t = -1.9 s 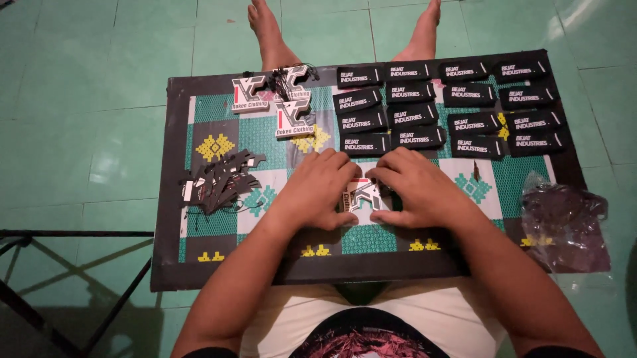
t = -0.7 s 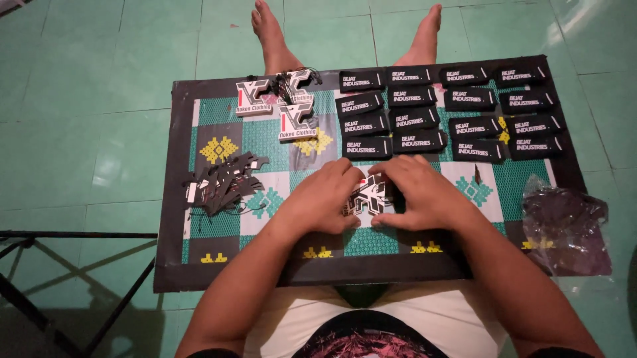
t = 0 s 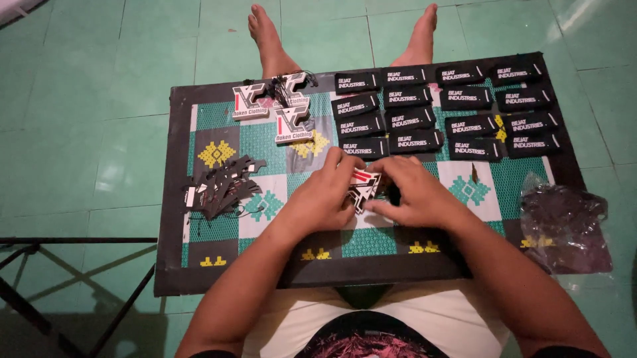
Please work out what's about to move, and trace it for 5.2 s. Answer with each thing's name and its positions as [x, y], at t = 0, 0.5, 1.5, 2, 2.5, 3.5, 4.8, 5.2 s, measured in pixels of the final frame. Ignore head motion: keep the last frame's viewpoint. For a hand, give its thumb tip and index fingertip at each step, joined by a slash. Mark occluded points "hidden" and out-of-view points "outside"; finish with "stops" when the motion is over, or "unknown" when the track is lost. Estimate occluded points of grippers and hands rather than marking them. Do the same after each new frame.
stack of white logo hang tags with black strings: [363, 187] [365, 186] [343, 170] [346, 166] [337, 167] [349, 180] [360, 180] [365, 180]
left hand: [347, 206]/[363, 168] [343, 200]/[366, 167] [324, 184]/[342, 155] [328, 181]/[344, 152] [339, 170]/[339, 146] [349, 162]/[359, 157] stops
right hand: [366, 210]/[368, 171] [367, 216]/[365, 179] [386, 183]/[387, 206] [390, 179]/[400, 193] [385, 189]/[386, 197] [397, 185]/[402, 188] [365, 185]/[366, 179] [364, 186]/[369, 178]

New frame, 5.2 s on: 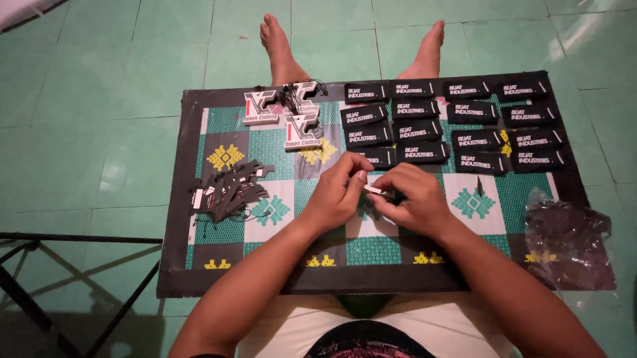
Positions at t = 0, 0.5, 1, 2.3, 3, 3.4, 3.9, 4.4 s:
stack of white logo hang tags with black strings: [371, 189] [374, 193] [365, 181] [366, 183] [368, 195] [366, 197] [352, 182] [351, 181]
left hand: [361, 171]/[370, 168] [371, 192]/[368, 188] [353, 180]/[353, 182] [356, 180]/[355, 181] [363, 195]/[361, 190] [360, 198]/[358, 194] [349, 183]/[341, 184] [344, 182]/[336, 178]
right hand: [370, 194]/[376, 187] [384, 198]/[386, 188] [392, 200]/[400, 187] [390, 197]/[389, 186] [364, 218]/[365, 160] [363, 213]/[354, 204] [378, 192]/[372, 202] [374, 203]/[376, 214]

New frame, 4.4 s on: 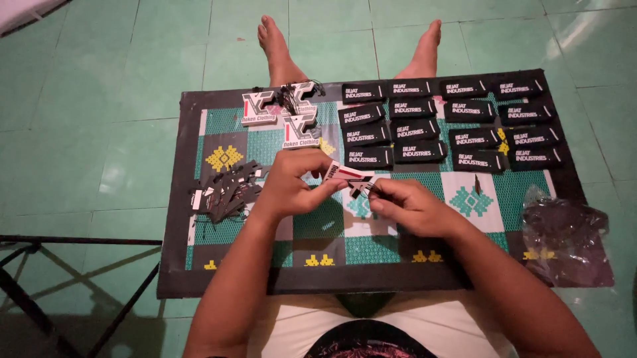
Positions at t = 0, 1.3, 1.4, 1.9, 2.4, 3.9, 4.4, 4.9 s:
stack of white logo hang tags with black strings: [350, 179] [340, 172] [340, 172] [348, 182] [372, 198] [346, 164] [357, 185] [343, 193]
left hand: [344, 180]/[336, 176] [334, 175]/[327, 172] [335, 177]/[327, 172] [346, 185]/[340, 180] [367, 200]/[360, 192] [344, 167]/[337, 164] [350, 187]/[342, 190] [332, 192]/[324, 196]
right hand: [374, 201]/[376, 212] [384, 195]/[394, 199] [381, 194]/[391, 198] [368, 209]/[364, 175] [356, 208]/[349, 186] [408, 175]/[407, 195] [407, 175]/[413, 189] [397, 197]/[398, 192]

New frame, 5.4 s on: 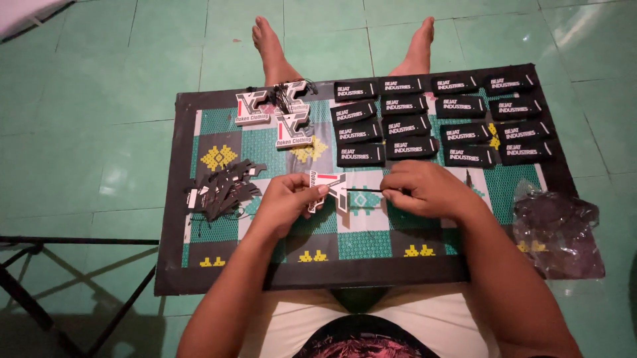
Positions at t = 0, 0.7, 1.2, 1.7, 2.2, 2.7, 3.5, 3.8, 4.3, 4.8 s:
stack of white logo hang tags with black strings: [328, 190] [333, 189] [368, 186] [374, 186] [351, 176] [343, 185] [344, 195] [346, 195] [347, 199] [350, 200]
left hand: [324, 188]/[317, 191] [324, 193]/[317, 192] [356, 193]/[353, 181] [365, 193]/[352, 187] [339, 178]/[334, 177] [335, 186]/[331, 183] [339, 195]/[341, 175] [344, 195]/[346, 174] [347, 236]/[348, 169] [343, 233]/[347, 183]
right hand: [386, 192]/[390, 195] [381, 192]/[382, 189] [372, 227]/[362, 167] [369, 205]/[361, 200] [372, 186]/[362, 180] [368, 190]/[361, 186] [365, 204]/[369, 208] [367, 203]/[370, 206] stops

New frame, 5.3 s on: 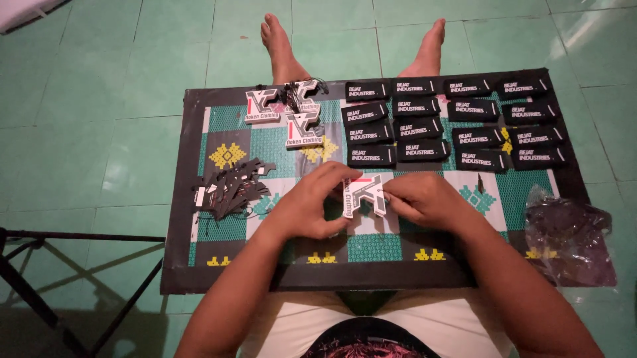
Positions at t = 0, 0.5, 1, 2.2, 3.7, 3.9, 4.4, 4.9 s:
left hand: [351, 225]/[359, 174] [353, 222]/[345, 195] [345, 225]/[339, 198] [345, 222]/[354, 193] [347, 223]/[353, 182] [348, 224]/[353, 180] [335, 217]/[350, 174] [335, 215]/[347, 175]
right hand: [387, 196]/[386, 200] [388, 199]/[380, 193] [390, 196]/[387, 196] [403, 202]/[403, 192] [371, 220]/[380, 200] [371, 220]/[381, 200] [380, 216]/[388, 197] [375, 212]/[384, 199]

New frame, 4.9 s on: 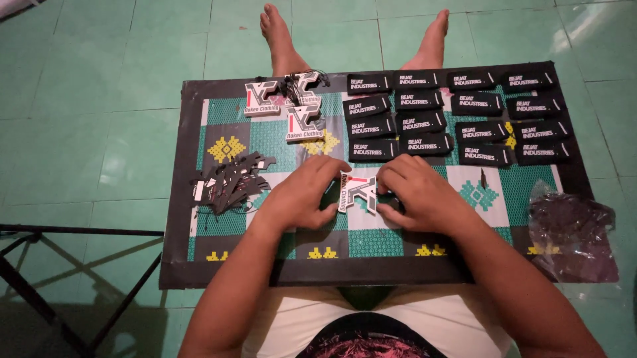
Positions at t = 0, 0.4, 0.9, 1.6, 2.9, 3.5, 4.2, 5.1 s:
small bunch of black-backed hang tags: hidden hidden hidden hidden [232, 180] [236, 176] [283, 177] [383, 179]
left hand: [335, 210]/[348, 169] [332, 212]/[346, 170] [340, 217]/[349, 169] [340, 216]/[350, 169] [233, 218]/[195, 164] [238, 195]/[225, 168] [278, 182]/[267, 183] [369, 185]/[380, 183]
right hand: [376, 206]/[386, 194] [380, 211]/[388, 191] [370, 216]/[379, 191] [371, 217]/[378, 192] [376, 208]/[382, 185] [375, 205]/[376, 183] [373, 204]/[371, 181] [381, 180]/[379, 164]

